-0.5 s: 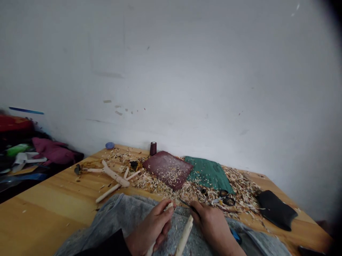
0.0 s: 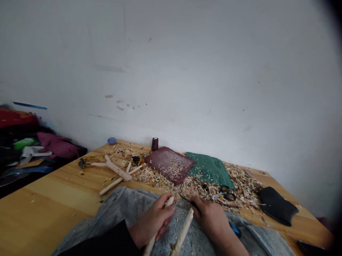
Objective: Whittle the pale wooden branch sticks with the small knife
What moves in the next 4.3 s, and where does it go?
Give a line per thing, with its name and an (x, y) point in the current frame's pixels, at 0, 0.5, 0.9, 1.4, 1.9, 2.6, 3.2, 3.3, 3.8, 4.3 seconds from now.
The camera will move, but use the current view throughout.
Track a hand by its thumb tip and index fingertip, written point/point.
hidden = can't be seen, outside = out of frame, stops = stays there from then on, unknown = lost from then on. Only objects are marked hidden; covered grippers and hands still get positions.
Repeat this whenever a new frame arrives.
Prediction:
large forked pale wooden branch: (177, 245) (163, 240) (159, 238) (159, 239) (152, 237) (152, 237) (153, 237) (151, 236) (153, 236) (158, 239)
small knife with blue and black handle: (206, 213) (201, 215) (197, 217) (197, 217) (206, 211) (195, 221) (195, 221) (194, 219) (202, 218) (196, 225)
left hand: (177, 206)/(176, 205) (178, 208)/(179, 213) (176, 209)/(177, 221) (178, 212)/(178, 221) (179, 216)/(180, 226) (176, 211)/(177, 227) (176, 214)/(178, 225) (178, 215)/(179, 227) (177, 212)/(178, 224) (179, 217)/(178, 227)
right hand: (194, 205)/(191, 202) (190, 210)/(185, 203) (188, 215)/(181, 208) (188, 215)/(181, 207) (196, 203)/(192, 197) (186, 217)/(181, 212) (183, 217)/(180, 215) (188, 215)/(183, 212) (190, 212)/(185, 209) (185, 219)/(181, 218)

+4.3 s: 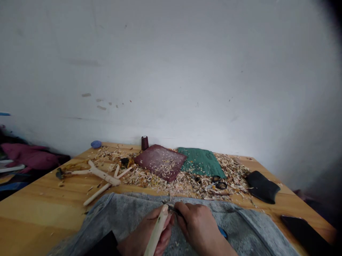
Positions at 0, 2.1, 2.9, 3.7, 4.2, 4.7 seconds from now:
large forked pale wooden branch: (153, 241) outside outside outside outside outside
small knife with blue and black handle: (191, 218) (198, 223) outside outside outside outside
left hand: (173, 215)/(174, 224) (181, 223)/(180, 229) outside/(174, 255) outside/(181, 251) outside outside
right hand: (180, 215)/(176, 214) (183, 215)/(184, 225) (239, 240)/(220, 221) outside/(235, 227) unknown

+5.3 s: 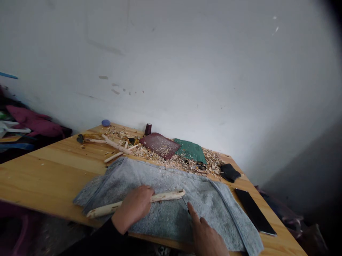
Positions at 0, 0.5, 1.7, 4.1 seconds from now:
small knife with blue and black handle: (197, 224) (196, 222) (192, 215) (194, 221)
left hand: (146, 198)/(150, 204) (146, 197)/(151, 204) (171, 210)/(176, 212) unknown
right hand: (203, 229)/(189, 205) (203, 226)/(186, 203) (198, 219)/(184, 200) (190, 209)/(178, 193)

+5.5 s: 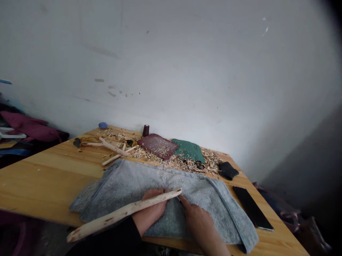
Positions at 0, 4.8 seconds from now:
large forked pale wooden branch: (128, 210) (129, 201)
left hand: (169, 191)/(167, 203) (169, 194)/(171, 193)

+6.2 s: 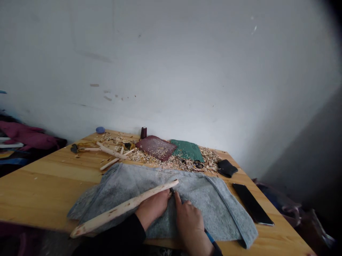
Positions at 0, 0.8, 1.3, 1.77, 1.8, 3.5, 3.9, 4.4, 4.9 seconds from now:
small knife with blue and black handle: (190, 216) (191, 215) (191, 215) (189, 207) (190, 208) (190, 212) (190, 208) (189, 209) (189, 212)

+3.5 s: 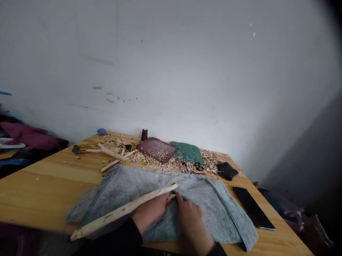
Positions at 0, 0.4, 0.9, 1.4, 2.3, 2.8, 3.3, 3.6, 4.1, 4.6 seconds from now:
large forked pale wooden branch: hidden (125, 210) (125, 206) (127, 203) (124, 207) (123, 205) (123, 203) (123, 203) (125, 200) (124, 203)

